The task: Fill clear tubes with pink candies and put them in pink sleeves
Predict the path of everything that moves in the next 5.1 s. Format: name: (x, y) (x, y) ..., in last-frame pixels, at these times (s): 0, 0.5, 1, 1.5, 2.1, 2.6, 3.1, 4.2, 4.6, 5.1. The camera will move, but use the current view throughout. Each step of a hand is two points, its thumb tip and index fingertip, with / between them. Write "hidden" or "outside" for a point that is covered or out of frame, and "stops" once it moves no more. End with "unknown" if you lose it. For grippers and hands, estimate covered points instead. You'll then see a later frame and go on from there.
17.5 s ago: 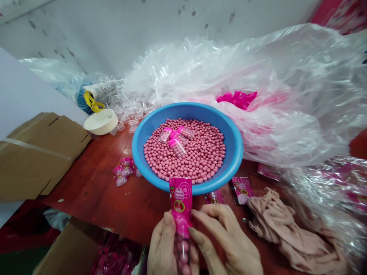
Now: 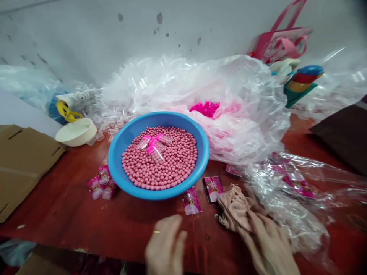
clear candy tube with pink cap: (155, 154) (155, 154) (155, 154) (151, 154) (162, 166) stops
pink printed sleeve: (191, 201) (191, 201) (191, 201) (191, 201) (191, 201) (190, 198) (176, 220) (162, 235) (163, 240) (163, 243)
beige cloth: (247, 216) (247, 212) (250, 225) stops
left hand: (177, 231)/(179, 216) (236, 211)/(239, 204) (201, 228)/(210, 210) (156, 227)/(165, 223) (172, 227)/(179, 227) (176, 222)/(181, 220) (175, 213)/(178, 210) (146, 235)/(136, 215) (153, 224)/(157, 237) (149, 227)/(148, 238)
right hand: (248, 227)/(249, 210) (254, 213)/(251, 221) (214, 188)/(213, 184) (157, 158)/(161, 158) (200, 198)/(202, 204) (195, 204)/(190, 204) (182, 228)/(184, 208) (177, 235)/(176, 252) (175, 237)/(176, 253) (174, 234)/(180, 254)

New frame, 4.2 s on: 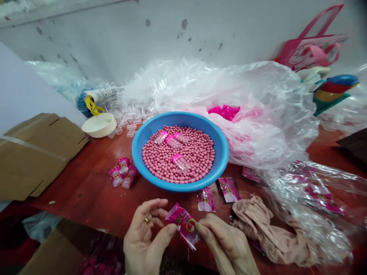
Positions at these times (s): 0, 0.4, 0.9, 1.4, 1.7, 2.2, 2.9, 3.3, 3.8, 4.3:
clear candy tube with pink cap: (181, 163) (181, 163) (181, 163) (181, 163) (181, 163) (181, 163) (180, 163) (176, 171) (174, 209) (181, 221)
pink printed sleeve: (183, 225) (184, 229) (186, 232) (177, 222) (174, 229) (170, 220) (148, 202) (146, 202) (150, 205) (161, 204)
wooden toothpick: hidden hidden hidden hidden hidden (186, 241) (183, 250) (183, 250) (183, 250) hidden
left hand: (173, 220)/(162, 202) (178, 212)/(181, 224) (174, 214)/(173, 224) (166, 206)/(178, 211) (167, 203)/(177, 211) (167, 207)/(170, 210) (147, 193)/(144, 195) (141, 194)/(141, 196) (147, 197)/(151, 196) (166, 200)/(160, 194)
right hand: (200, 226)/(200, 241) (199, 227)/(198, 242) (199, 223)/(203, 243) (191, 224)/(187, 231) (191, 229)/(190, 242) (192, 200)/(195, 221) (179, 160)/(184, 165) (174, 167)/(176, 168) (171, 207)/(172, 206) (180, 212)/(177, 211)

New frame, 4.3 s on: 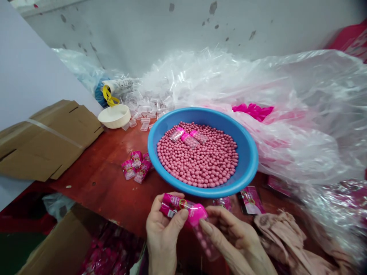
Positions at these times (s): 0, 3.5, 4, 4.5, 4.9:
clear candy tube with pink cap: (203, 231) (202, 234) (194, 230) (188, 226) (146, 184)
pink printed sleeve: (177, 206) (194, 211) (188, 213) (184, 215) (148, 179)
left hand: (186, 205)/(177, 195) (194, 218)/(203, 219) unknown

